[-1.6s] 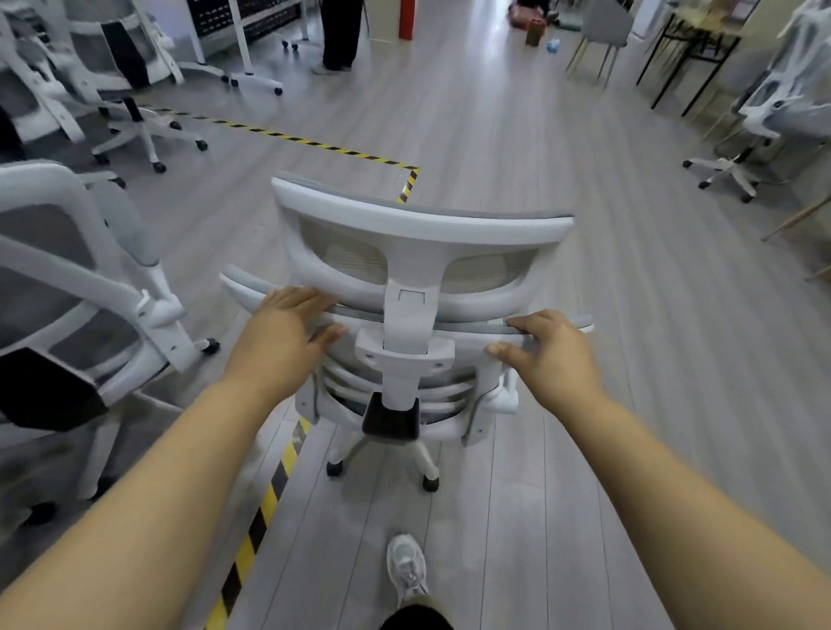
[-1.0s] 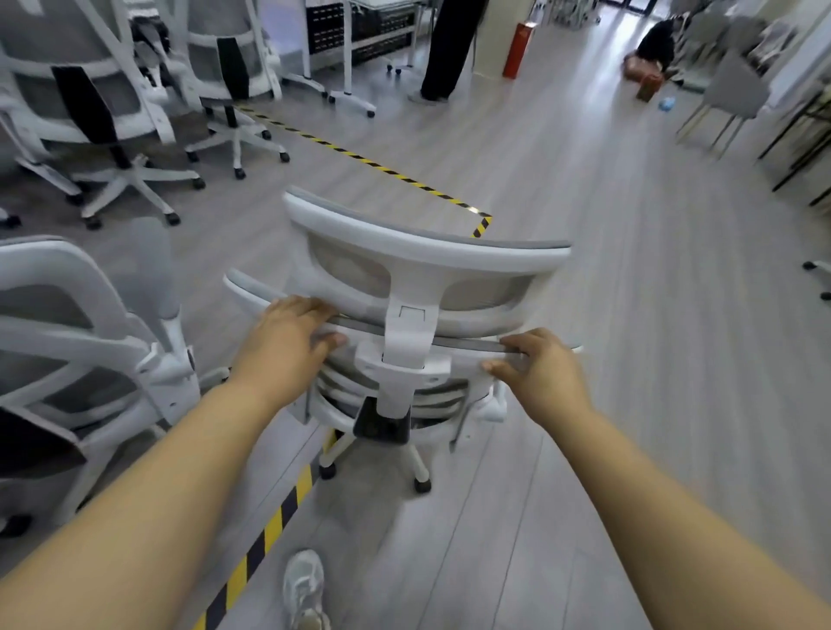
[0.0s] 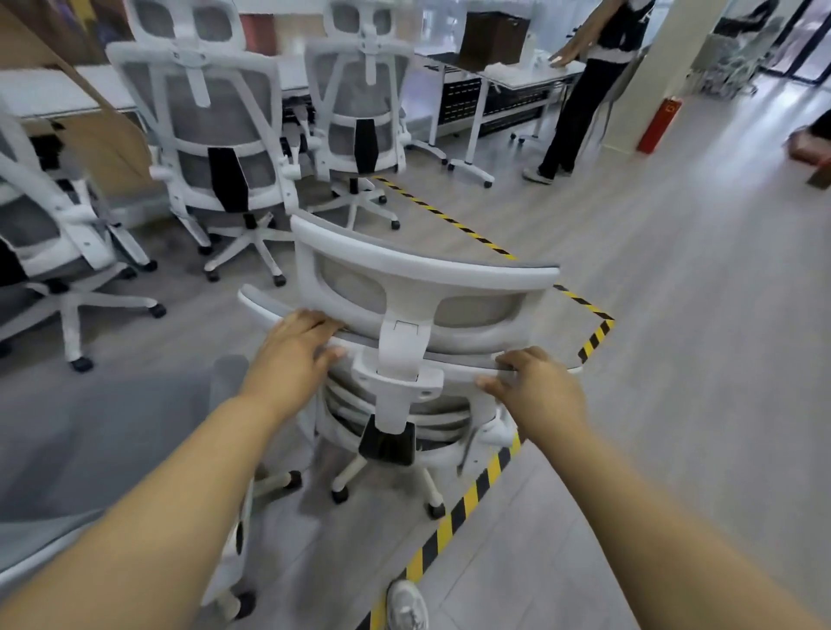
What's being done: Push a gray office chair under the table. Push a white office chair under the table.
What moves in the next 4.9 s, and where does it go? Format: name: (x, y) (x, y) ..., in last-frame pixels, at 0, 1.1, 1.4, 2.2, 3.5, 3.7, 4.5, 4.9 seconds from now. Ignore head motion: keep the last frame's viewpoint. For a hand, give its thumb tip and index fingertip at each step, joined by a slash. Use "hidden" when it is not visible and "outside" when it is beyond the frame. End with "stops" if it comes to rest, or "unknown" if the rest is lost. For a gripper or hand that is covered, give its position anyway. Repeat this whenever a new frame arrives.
white office chair with gray mesh: (400, 383) (405, 335) (437, 401) hidden hidden hidden hidden hidden
left hand: (337, 349)/(339, 324) (305, 363)/(288, 340) (223, 619)/(200, 569) unknown
right hand: (480, 372)/(495, 362) (443, 334)/(439, 303) (400, 455)/(384, 403) unknown

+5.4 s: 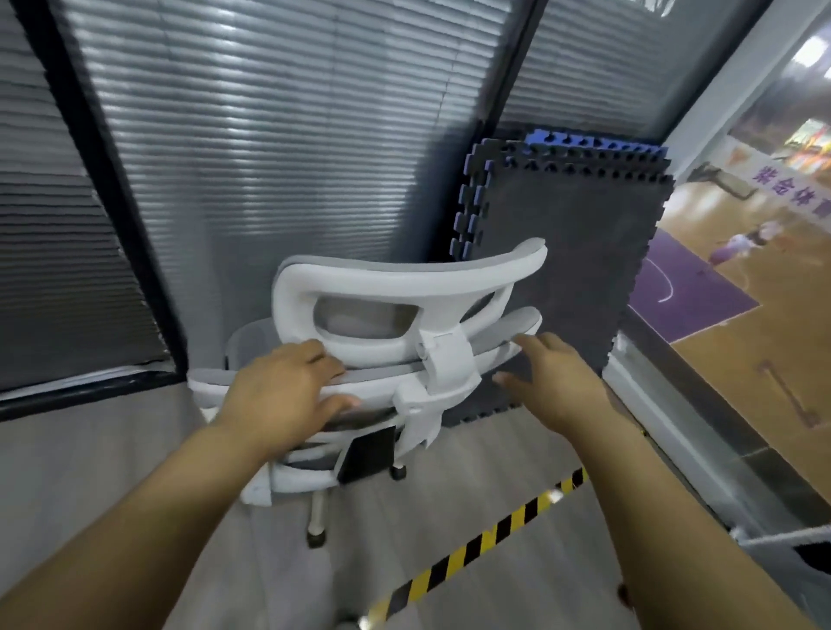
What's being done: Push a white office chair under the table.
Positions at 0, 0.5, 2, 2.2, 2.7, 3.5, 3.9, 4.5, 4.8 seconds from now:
white office chair with gray mesh: (383, 396) (377, 400) outside outside hidden hidden hidden hidden hidden
left hand: (359, 398)/(337, 383) (335, 409)/(305, 385) unknown
right hand: (497, 368)/(511, 331) (478, 367)/(481, 342) outside unknown

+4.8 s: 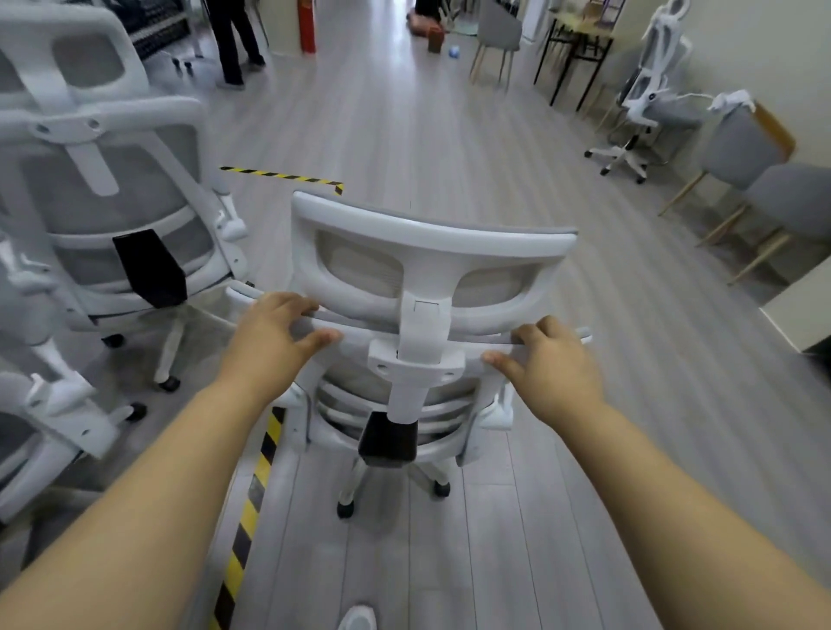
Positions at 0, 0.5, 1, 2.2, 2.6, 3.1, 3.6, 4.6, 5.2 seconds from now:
white office chair with gray mesh: (405, 370) (402, 272) (397, 218) (311, 127) (287, 112) (256, 97) (237, 87) (246, 84) (246, 84)
left hand: (338, 333)/(318, 310) (360, 208)/(349, 196) (372, 152)/(359, 145) (284, 60)/(274, 56) (264, 46)/(253, 42) (236, 35)/(222, 33) (219, 23)/(207, 20) (288, 15)/(283, 21) outside
right hand: (488, 351)/(515, 335) (478, 217)/(487, 213) (463, 150)/(468, 153) (345, 54)/(347, 54) (319, 41)/(320, 42) (283, 23)/(281, 23) (262, 14)/(260, 14) (311, 12)/(303, 15) outside

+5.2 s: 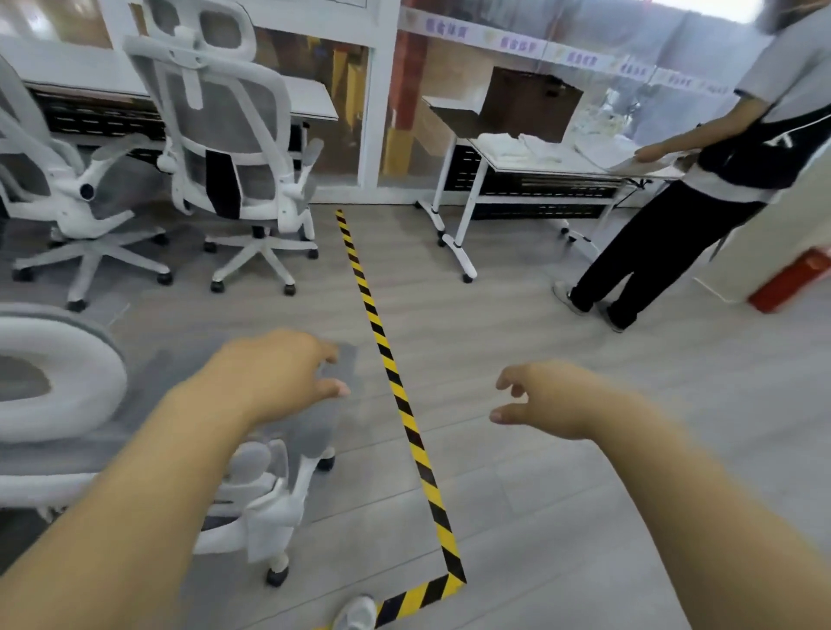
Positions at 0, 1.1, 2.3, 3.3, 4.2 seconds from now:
white office chair with gray mesh: (227, 149) (227, 149) (227, 149) (229, 161) (253, 177)
left hand: (354, 378)/(343, 348) (376, 200)/(358, 201) (243, 94)/(229, 96) (154, 49)/(159, 38) (210, 62)/(205, 56)
right hand: (488, 409)/(496, 380) (448, 187)/(440, 182) (293, 91)/(286, 90) (234, 67)/(228, 60) (284, 75)/(279, 70)

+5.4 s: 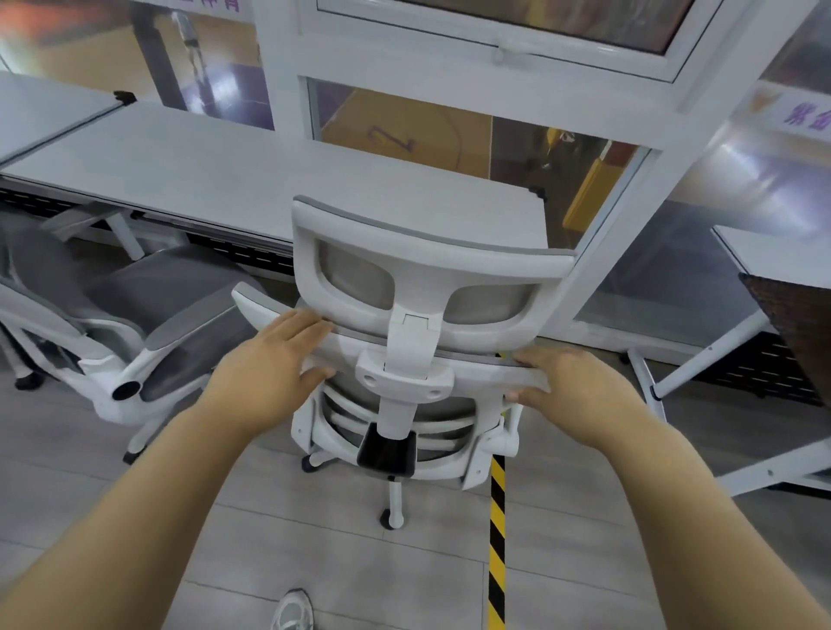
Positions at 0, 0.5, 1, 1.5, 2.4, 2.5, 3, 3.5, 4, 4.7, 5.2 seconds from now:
white office chair with gray mesh: (403, 387) (382, 379) stops
white office chair with gray mesh: (84, 331) (84, 331) (84, 331) (84, 331) (37, 285) (36, 280) (52, 284) (66, 299) (79, 317) (78, 316) (55, 307)
left hand: (331, 363)/(332, 320) (202, 412)/(202, 381) outside outside outside outside outside outside outside outside outside
right hand: (507, 386)/(507, 352) (350, 404)/(352, 344) (11, 394)/(49, 343) outside outside outside outside outside outside outside outside

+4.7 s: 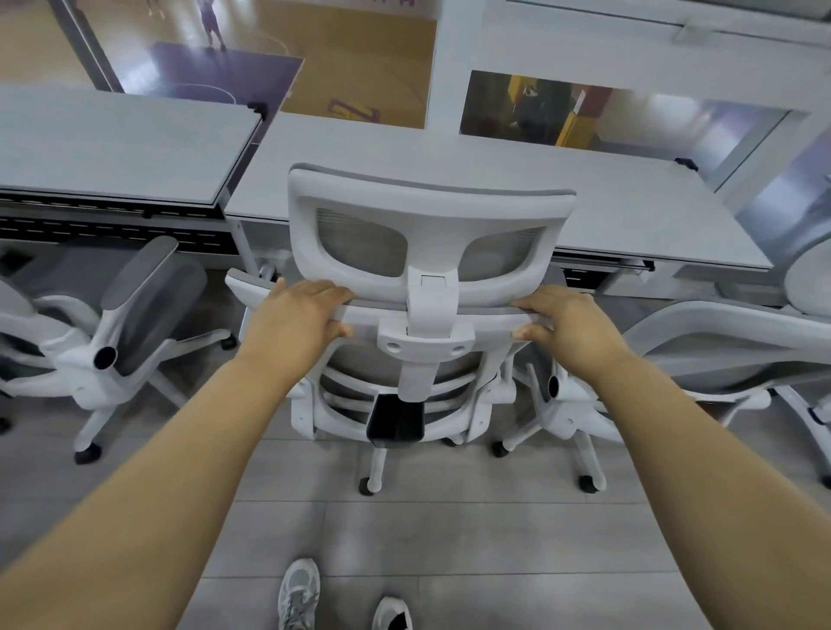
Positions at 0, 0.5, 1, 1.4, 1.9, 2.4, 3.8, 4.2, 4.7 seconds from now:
white office chair with gray mesh: (413, 351) (411, 347) (194, 342) stops
white office chair with gray mesh: (58, 331) (58, 331) (58, 331) (58, 331) (58, 331) outside outside outside outside
left hand: (346, 325)/(346, 295) (336, 339)/(342, 284) (160, 370)/(163, 333) outside outside outside outside outside outside
right hand: (516, 330)/(510, 300) (514, 330)/(518, 305) (318, 341)/(325, 295) (33, 356)/(70, 311) outside outside outside outside outside

